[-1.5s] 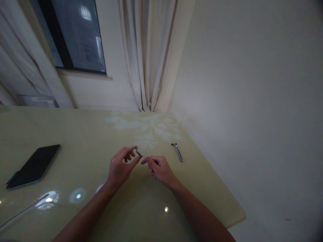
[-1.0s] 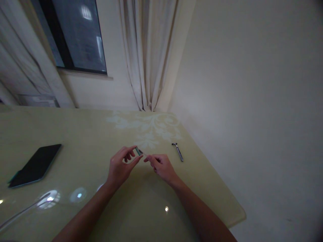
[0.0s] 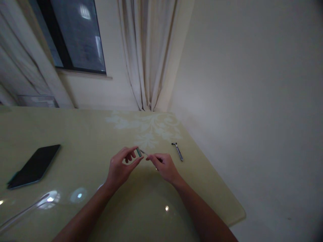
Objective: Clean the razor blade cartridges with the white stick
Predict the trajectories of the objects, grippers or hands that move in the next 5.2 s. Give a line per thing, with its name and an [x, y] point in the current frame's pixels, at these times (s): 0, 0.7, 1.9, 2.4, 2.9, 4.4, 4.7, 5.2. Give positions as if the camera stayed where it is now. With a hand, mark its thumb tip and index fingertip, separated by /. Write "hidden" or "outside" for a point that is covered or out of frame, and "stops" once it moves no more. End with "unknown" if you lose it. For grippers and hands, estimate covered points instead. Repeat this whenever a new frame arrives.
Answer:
green razor blade cartridge: [139, 153] [140, 154] [139, 153] [139, 152] [138, 153] [139, 139] [140, 140] [141, 142]
white stick brush with dark bristles: [148, 155] [148, 158] [148, 159] [148, 156] [148, 156] [146, 139] stops
left hand: [141, 156]/[139, 148] [143, 158]/[141, 149] [141, 156]/[139, 148] [141, 156]/[139, 148] [141, 156]/[138, 148] [142, 142]/[138, 136] [142, 143]/[139, 136] [143, 145]/[141, 137]
right hand: [149, 156]/[145, 161] [148, 155]/[148, 164] [147, 157]/[147, 166] [148, 157]/[146, 164] [148, 157]/[146, 164] [145, 138]/[144, 144] [146, 139]/[146, 147] [147, 139]/[148, 148]

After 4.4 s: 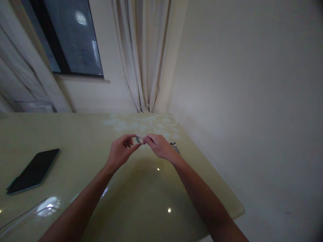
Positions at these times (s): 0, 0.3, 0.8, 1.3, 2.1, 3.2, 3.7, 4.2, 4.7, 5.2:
right hand: [144, 139]/[143, 145] [144, 140]/[145, 148] [145, 140]/[147, 148] [146, 138]/[150, 147] [145, 141]/[151, 150] [147, 140]/[152, 149] [147, 139]/[152, 149] [146, 139]/[151, 149] [146, 139]/[151, 149] [146, 141]/[149, 151]

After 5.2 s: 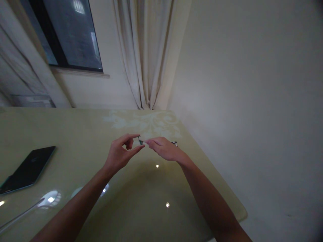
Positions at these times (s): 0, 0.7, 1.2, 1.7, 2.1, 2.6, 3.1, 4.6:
green razor blade cartridge: [141, 141] [139, 140] [139, 140] [143, 145] [168, 152] [170, 149] [169, 149] [169, 152]
white stick brush with dark bristles: [147, 142] [147, 140] [147, 140] [175, 135] [187, 142] [184, 145] [182, 145] [181, 145]
left hand: [142, 144]/[140, 136] [141, 143]/[138, 135] [141, 143]/[137, 134] [145, 149]/[142, 140] [168, 156]/[167, 148] [171, 151]/[168, 146] [170, 153]/[168, 146] [169, 155]/[167, 149]
right hand: [146, 140]/[149, 151] [147, 141]/[147, 150] [148, 140]/[146, 148] [172, 135]/[169, 135] [184, 141]/[181, 141] [183, 145]/[180, 145] [181, 145]/[181, 145] [181, 148]/[182, 148]

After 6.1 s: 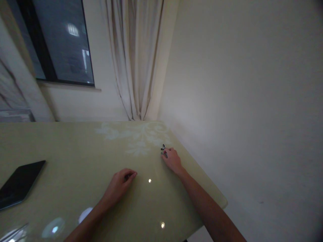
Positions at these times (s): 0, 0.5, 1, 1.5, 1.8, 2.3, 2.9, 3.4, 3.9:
green razor blade cartridge: hidden hidden [120, 167] [107, 167] [107, 167] [112, 164] stops
white stick brush with dark bristles: [165, 148] [138, 152] [124, 154] [140, 155] stops
silver and black razor handle: [165, 154] [139, 159] [129, 162] [131, 164] [133, 160] [140, 163] [139, 171] stops
green razor blade cartridge: [163, 149] [138, 155] [127, 156] [127, 158] [128, 154] [130, 164] [133, 169] [134, 172] [133, 172]
left hand: [136, 174]/[137, 177] [127, 170]/[128, 171] [121, 168]/[122, 164] [111, 167]/[112, 165] [112, 167]/[112, 167] [133, 167]/[132, 158] [134, 175]/[137, 164] [135, 178]/[138, 168] [135, 179]/[137, 167]
right hand: [163, 154]/[163, 154] [138, 161]/[138, 161] [130, 166]/[127, 163] [128, 168]/[130, 165] [132, 162]/[134, 162] [139, 168]/[140, 167] [140, 167]/[138, 178] [140, 169]/[140, 181] [140, 168]/[139, 181]

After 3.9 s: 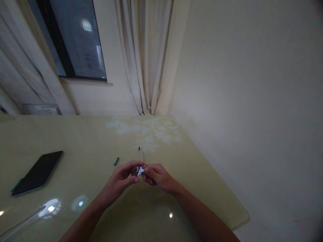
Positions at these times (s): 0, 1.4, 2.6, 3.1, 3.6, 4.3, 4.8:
green razor blade cartridge: [117, 161] [117, 161] [117, 161] [117, 160] [117, 160] [142, 164] [144, 165]
silver and black razor handle: [144, 173] [150, 165] [153, 164] [174, 149] [177, 151] [150, 163] [153, 162]
green razor blade cartridge: [138, 171] [143, 168] [143, 166] [165, 152] [171, 155] stops
left hand: [141, 178]/[143, 165] [147, 171]/[147, 158] [147, 169]/[145, 158] [127, 163]/[127, 154] [116, 162]/[117, 157] [144, 168]/[141, 159] [146, 169]/[144, 157]
right hand: [146, 168]/[145, 180] [144, 166]/[142, 169] [145, 164]/[147, 167] [166, 152]/[167, 155] [173, 154]/[174, 157] [144, 161]/[141, 169] [145, 162]/[143, 166]

